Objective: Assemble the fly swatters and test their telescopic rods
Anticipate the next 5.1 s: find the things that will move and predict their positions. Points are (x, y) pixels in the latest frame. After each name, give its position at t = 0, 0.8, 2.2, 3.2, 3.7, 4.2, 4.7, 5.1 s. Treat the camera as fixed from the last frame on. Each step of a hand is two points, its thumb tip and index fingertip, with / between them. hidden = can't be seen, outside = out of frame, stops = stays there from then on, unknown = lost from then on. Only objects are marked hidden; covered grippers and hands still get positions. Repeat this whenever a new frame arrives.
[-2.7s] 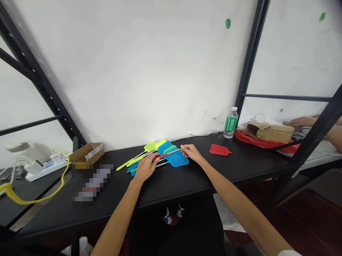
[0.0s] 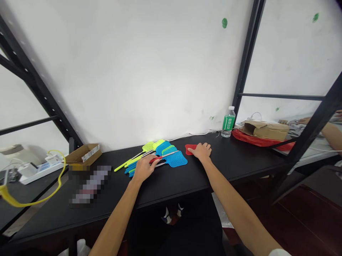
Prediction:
red fly swatter head: (191, 149) (194, 140) (186, 137) (186, 138) (190, 143) (204, 146) (186, 137) (179, 140)
right hand: (189, 149)/(199, 146) (197, 138)/(198, 138) (190, 137)/(191, 138) (191, 136)/(192, 136) (196, 141)/(198, 143) (212, 145)/(214, 145) (188, 141)/(193, 134) (182, 143)/(187, 139)

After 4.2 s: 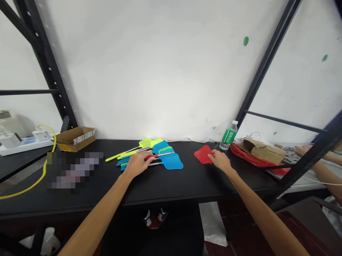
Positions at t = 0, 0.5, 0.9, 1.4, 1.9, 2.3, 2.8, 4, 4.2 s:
red fly swatter head: (204, 154) (188, 141) (181, 143) (181, 144) (181, 145) (181, 143) (180, 143) (178, 165) (178, 165)
telescopic rod with red handle: (158, 155) (158, 155) (158, 154) (157, 152) (157, 152) (157, 153) (156, 153) (150, 165) (150, 165)
left hand: (155, 158)/(155, 156) (154, 157)/(154, 156) (153, 155)/(154, 155) (152, 154)/(154, 154) (152, 155)/(153, 154) (152, 155)/(153, 154) (152, 155)/(154, 154) (145, 155)/(141, 163) (152, 161)/(150, 164)
right hand: (211, 155)/(213, 155) (190, 145)/(195, 140) (182, 146)/(188, 144) (184, 147)/(189, 146) (183, 147)/(189, 146) (183, 146)/(189, 146) (182, 146)/(187, 145) (185, 145)/(183, 149) (179, 150)/(178, 153)

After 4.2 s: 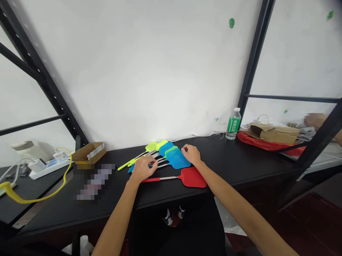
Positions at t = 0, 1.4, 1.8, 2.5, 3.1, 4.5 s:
red fly swatter head: (193, 177) (189, 153) (175, 148) (188, 145) (196, 146) (184, 147)
telescopic rod with red handle: (160, 178) (171, 174) (191, 171) (196, 172) (197, 162) (186, 169)
bunch of blue, green and yellow fly swatters: (156, 156) (163, 161) (170, 164) (165, 161) (163, 163) (158, 162)
blue fly swatter: (172, 162) (176, 158) (173, 153) (181, 149) (186, 151) (174, 152)
left hand: (158, 163)/(157, 166) (159, 173)/(149, 167) (176, 176)/(169, 166) (166, 173)/(159, 162) (171, 177)/(167, 164) (187, 176)/(184, 164)
right hand: (183, 148)/(183, 151) (176, 163)/(180, 156) (172, 158)/(173, 149) (172, 157)/(173, 150) (168, 161)/(168, 153) (182, 158)/(179, 153)

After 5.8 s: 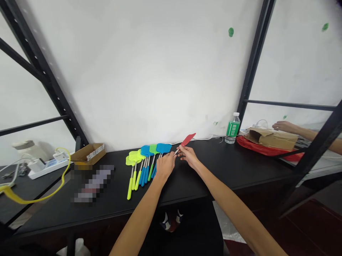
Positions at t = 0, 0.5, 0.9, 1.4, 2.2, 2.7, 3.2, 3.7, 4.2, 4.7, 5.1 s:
red fly swatter head: (188, 139) (189, 141) (198, 141) (208, 140) (214, 138) (210, 142) (212, 142) (216, 142) (216, 142) (219, 141) (214, 140)
telescopic rod with red handle: (175, 153) (176, 155) (177, 155) (168, 152) (168, 152) (158, 154) (158, 156) (155, 154) (155, 153) (157, 151) (145, 155)
left hand: (176, 156)/(174, 156) (176, 157)/(174, 159) (173, 158)/(170, 160) (157, 157)/(156, 159) (160, 156)/(157, 159) (142, 159)/(142, 158) (143, 161)/(144, 159) (131, 159)/(133, 158) (134, 158)/(133, 155) (130, 157)/(130, 154) (141, 159)/(141, 163)
right hand: (180, 146)/(177, 149) (179, 146)/(178, 150) (188, 141)/(188, 146) (199, 138)/(198, 143) (192, 140)/(188, 146) (190, 142)/(187, 147) (186, 144)/(184, 148) (192, 142)/(189, 146) (192, 142)/(189, 146) (197, 141)/(195, 144) (191, 142)/(189, 144)

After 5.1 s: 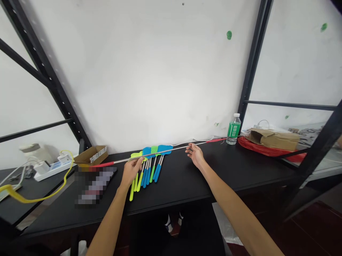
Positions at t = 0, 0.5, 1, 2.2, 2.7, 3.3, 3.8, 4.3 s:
red fly swatter head: (215, 140) (209, 144) (210, 144) (207, 148) (212, 148) (207, 147) (211, 147) (202, 146)
telescopic rod with red handle: (147, 156) (144, 155) (146, 155) (152, 157) (156, 158) (163, 156) (167, 157) (166, 158)
left hand: (143, 160)/(143, 164) (131, 155)/(132, 160) (131, 156)/(133, 158) (126, 156)/(131, 160) (117, 161)/(113, 160) (135, 159)/(134, 166) (148, 163)/(140, 171) (153, 166)/(146, 172)
right hand: (192, 142)/(190, 145) (193, 142)/(191, 145) (196, 142)/(192, 145) (198, 144)/(194, 147) (206, 144)/(198, 146) (200, 143)/(193, 145) (204, 143)/(196, 145) (195, 143)/(189, 146)

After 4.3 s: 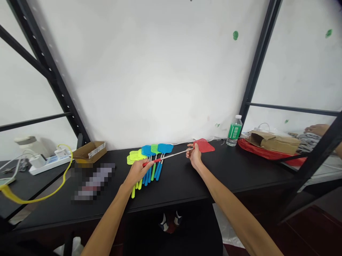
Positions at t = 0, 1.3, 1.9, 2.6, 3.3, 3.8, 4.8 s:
red fly swatter head: (204, 146) (190, 123) (171, 132) (200, 145) stops
telescopic rod with red handle: (167, 157) (176, 156) (169, 158) (209, 156) (213, 162) stops
blue fly swatter: (164, 152) (164, 152) (164, 152) (161, 153) (168, 148) (177, 151) (177, 153)
left hand: (153, 164)/(145, 170) (177, 162)/(176, 173) (173, 158)/(175, 164) (158, 163)/(156, 163) (163, 160)/(163, 159) (168, 163)/(169, 159) (172, 159)/(172, 166)
right hand: (196, 143)/(190, 146) (185, 127)/(177, 136) (169, 151)/(166, 154) (209, 155)/(208, 155) (181, 151)/(180, 149) (180, 147)/(178, 148) (177, 150)/(176, 153)

